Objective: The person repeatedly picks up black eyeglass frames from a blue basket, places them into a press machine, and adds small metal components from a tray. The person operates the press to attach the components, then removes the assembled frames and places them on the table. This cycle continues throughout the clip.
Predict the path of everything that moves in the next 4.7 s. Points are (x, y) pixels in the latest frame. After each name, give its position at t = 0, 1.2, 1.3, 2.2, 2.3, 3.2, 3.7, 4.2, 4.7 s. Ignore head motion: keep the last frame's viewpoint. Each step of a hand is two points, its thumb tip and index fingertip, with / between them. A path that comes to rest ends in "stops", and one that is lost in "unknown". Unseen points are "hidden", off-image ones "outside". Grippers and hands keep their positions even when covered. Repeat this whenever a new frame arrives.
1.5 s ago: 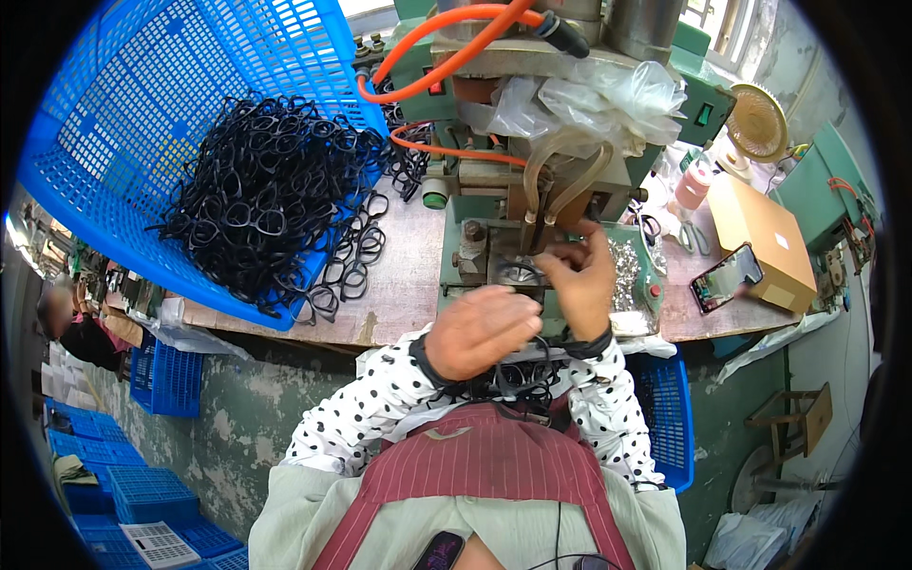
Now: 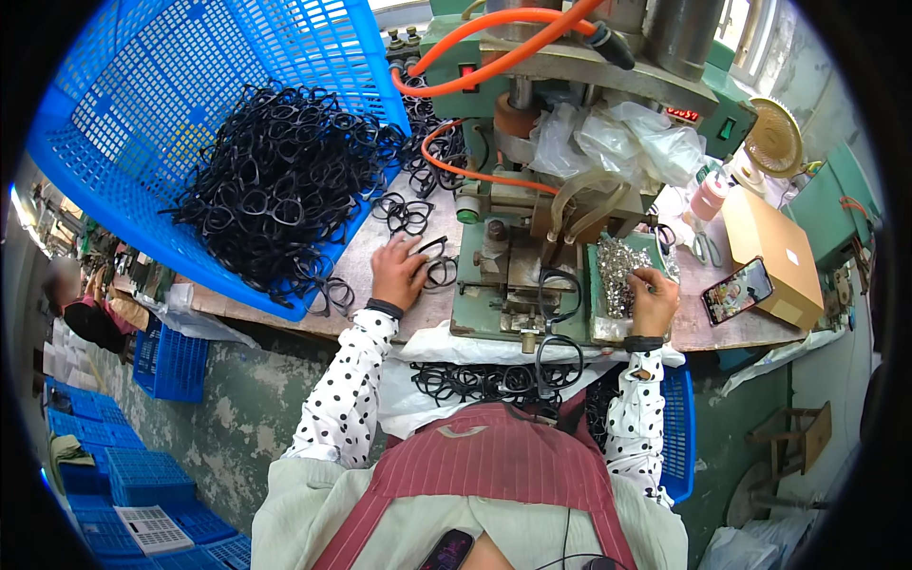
black eyeglass frame: (428, 252) (463, 197) (462, 196) (556, 328) (555, 327) (555, 327) hidden hidden hidden
black eyeglass frame: hidden hidden hidden (401, 267) (401, 267) (397, 265) (435, 245) (516, 331) (563, 326)
left hand: (422, 267)/(425, 256) (471, 211)/(477, 196) (470, 213)/(476, 198) (546, 349)/(573, 330) (536, 354)/(556, 329) (405, 255)/(392, 273) (418, 239)/(416, 233) (503, 300)/(529, 271) (533, 340)/(572, 328)
right hand: (632, 279)/(638, 273) (544, 264)/(580, 229) (544, 261)/(581, 227) (636, 279)/(637, 280) (640, 280)/(641, 279) (629, 270)/(626, 261) (569, 271)/(580, 253) (555, 258)/(579, 239) (616, 286)/(626, 279)

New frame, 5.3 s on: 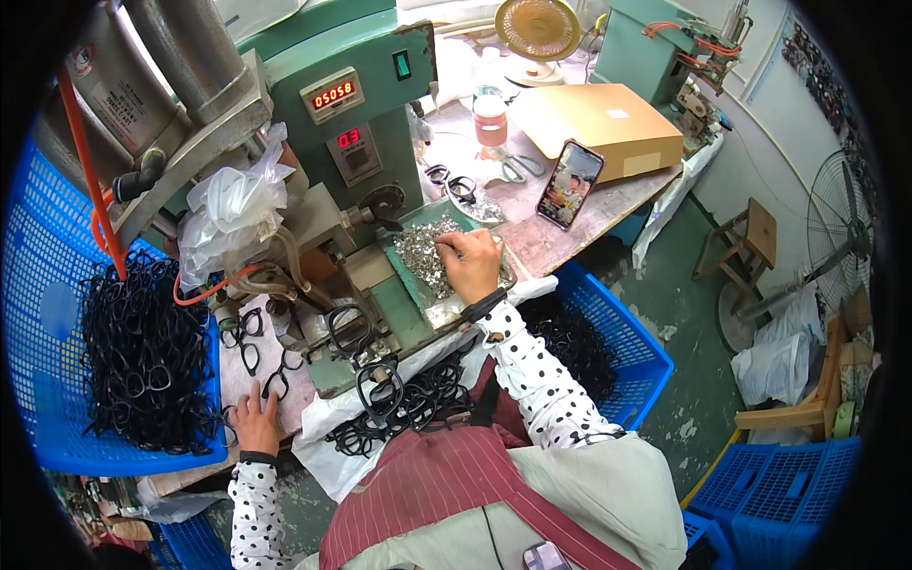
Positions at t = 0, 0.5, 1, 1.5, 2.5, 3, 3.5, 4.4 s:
black eyeglass frame: (282, 373) (239, 369) (253, 347) (358, 362) (360, 362) (360, 362) (360, 362) hidden
black eyeglass frame: hidden hidden hidden (218, 355) (249, 341) (250, 339) (258, 343) (380, 352)
left hand: (272, 411)/(271, 398) (242, 369)/(235, 362) (259, 342)/(258, 345) (381, 372)/(383, 349) (235, 314)/(230, 325) (244, 335)/(240, 337) (255, 353)/(252, 343) (378, 370)/(386, 346)
right hand: (439, 246)/(439, 244) (407, 256)/(401, 247) (352, 303)/(357, 263) (404, 250)/(410, 221) (448, 246)/(446, 242) (430, 253)/(425, 250) (352, 300)/(352, 269) (456, 259)/(469, 254)

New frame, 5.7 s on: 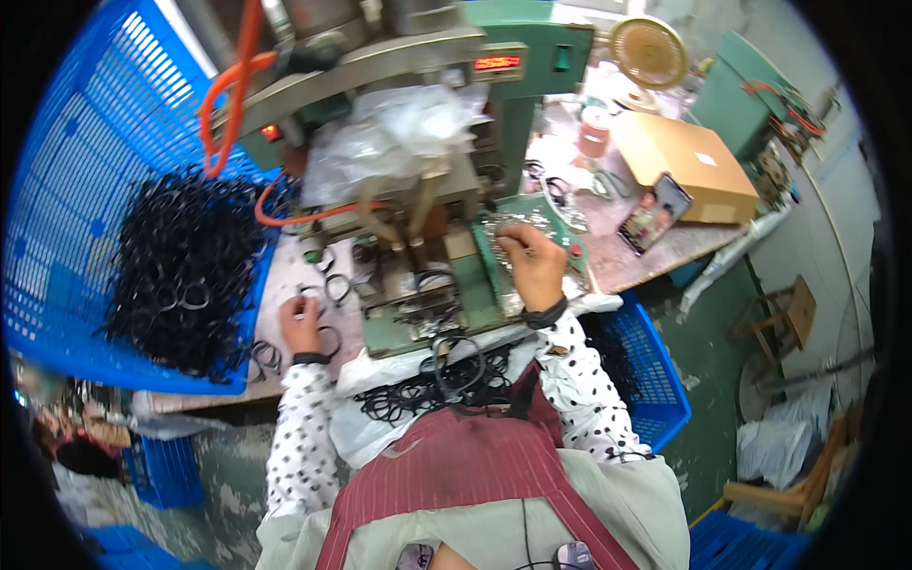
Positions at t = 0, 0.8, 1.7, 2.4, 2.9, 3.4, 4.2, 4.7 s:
black eyeglass frame: (316, 316) (299, 232) (443, 338) (448, 329) (448, 329) hidden hidden hidden
black eyeglass frame: (332, 278) (332, 278) (332, 278) (336, 273) (344, 293) (321, 291) (453, 322) (457, 325)
left hand: (308, 300)/(302, 301) (305, 245)/(308, 233) (441, 344)/(461, 323) (328, 308)/(328, 299) (334, 289)/(329, 287) (323, 295)/(323, 284) (457, 342)/(470, 322) (464, 347)/(472, 320)
right hand: (507, 239)/(505, 230) (427, 259)/(447, 237) (518, 248)/(523, 243) (531, 245)/(531, 237) (470, 257)/(464, 244) (418, 260)/(440, 223) (507, 229)/(522, 204) (542, 248)/(547, 246)

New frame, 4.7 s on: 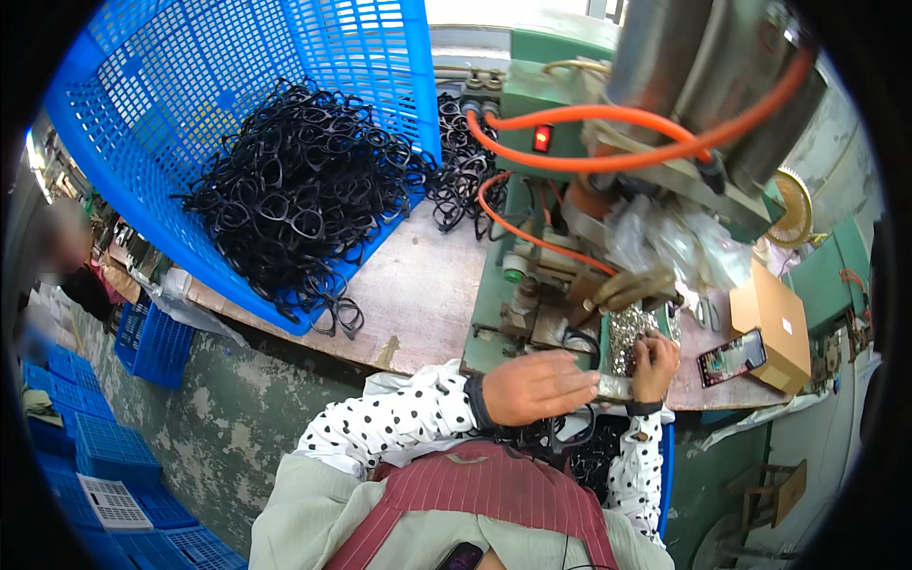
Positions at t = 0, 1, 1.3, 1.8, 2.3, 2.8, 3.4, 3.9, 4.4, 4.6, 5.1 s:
black eyeglass frame: hidden hidden (436, 262) (492, 319) (515, 288) (529, 262) (576, 387) (576, 389) (576, 389) (576, 389) hidden
black eyeglass frame: hidden hidden hidden hidden hidden hidden hidden hidden (412, 242) (415, 251) (573, 375)
bunch of black eyeglass frames: (459, 199) (468, 243) (464, 299) stops
left hand: (569, 407)/(593, 389) (462, 259)/(458, 253) (441, 278)/(434, 279) (477, 302)/(474, 291) (506, 283)/(503, 278) (515, 269)/(513, 264) (561, 398)/(587, 388) (542, 398)/(558, 370) (417, 259)/(420, 251) (415, 244)/(414, 241) (569, 398)/(592, 378)
right hand: (639, 345)/(644, 345) (648, 344)/(650, 340) (639, 325)/(641, 320) (597, 327)/(601, 318) (579, 332)/(596, 318) (563, 322)/(600, 301) (644, 338)/(656, 332) (645, 338)/(646, 338) (636, 340)/(636, 338) (629, 335)/(630, 330) (578, 334)/(596, 311)

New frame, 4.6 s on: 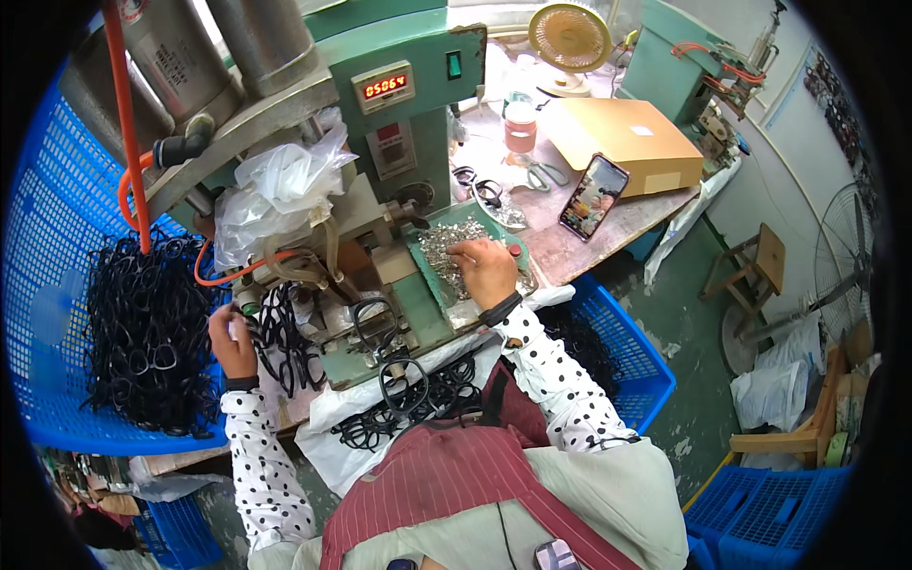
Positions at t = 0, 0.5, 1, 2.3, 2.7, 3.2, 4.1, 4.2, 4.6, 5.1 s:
black eyeglass frame: (239, 321) (377, 343) (394, 353) (393, 354) (393, 354) hidden hidden hidden hidden hidden
black eyeglass frame: hidden hidden hidden (237, 337) (308, 344) (397, 346) (417, 341) stops
black eyeglass frame: hidden hidden hidden hidden hidden hidden hidden hidden (259, 298) (241, 321)
left hand: (235, 316)/(233, 314) (403, 361)/(396, 334) (409, 373)/(419, 350) (244, 341)/(240, 337) (303, 348)/(296, 329) (414, 378)/(411, 354) (419, 375)/(423, 343) (388, 384)/(382, 346) (273, 298)/(262, 294) (258, 329)/(229, 318)
right hand: (457, 254)/(454, 250) (377, 298)/(380, 267) (407, 263)/(412, 227) (474, 244)/(477, 240) (426, 253)/(422, 240) (366, 288)/(377, 247) (469, 256)/(475, 252) (471, 260)/(478, 255) (477, 244)/(482, 241) (462, 250)/(463, 241)

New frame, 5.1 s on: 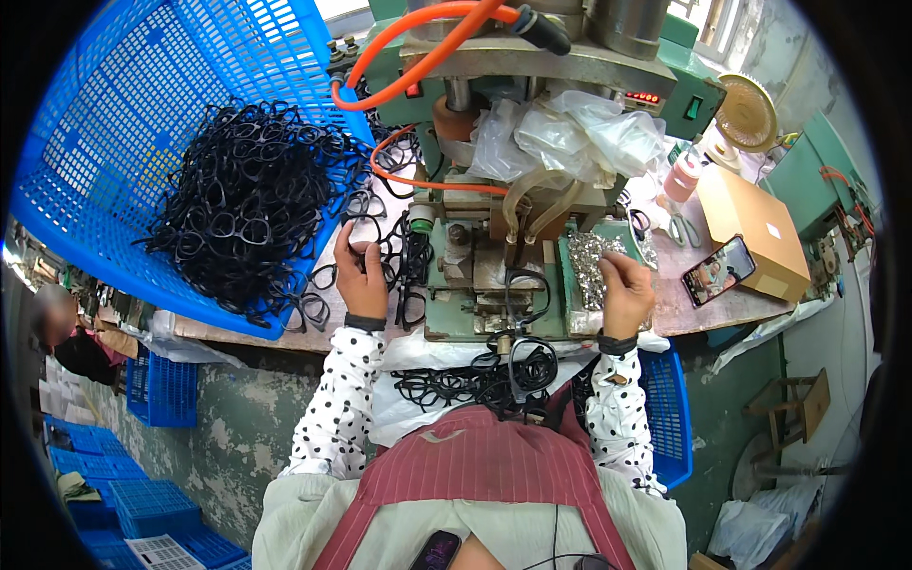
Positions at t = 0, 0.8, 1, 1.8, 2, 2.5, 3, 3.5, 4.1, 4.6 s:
black eyeglass frame: (362, 232) (421, 213) (483, 309) (522, 333) (524, 329) (524, 329) (524, 329) hidden hidden hidden
black eyeglass frame: (337, 268) (337, 268) (337, 268) (335, 268) (335, 268) (335, 268) (349, 243) (505, 338) (531, 327) (496, 329)
left hand: (374, 247)/(348, 224) (422, 227)/(428, 213) (479, 315)/(500, 295) (499, 381)/(511, 338) (349, 228)/(345, 226) (331, 244)/(321, 261) (354, 250)/(339, 229) (498, 339)/(521, 324) (518, 341)/(552, 325) (382, 222)/(361, 210)
right hand: (603, 264)/(609, 256) (515, 259)/(535, 244) (517, 255)/(539, 240) (600, 263)/(604, 261) (604, 267)/(607, 270) (600, 268)/(602, 268) (545, 273)/(547, 254) (513, 262)/(535, 232) (600, 267)/(605, 263) (602, 263)/(605, 261)

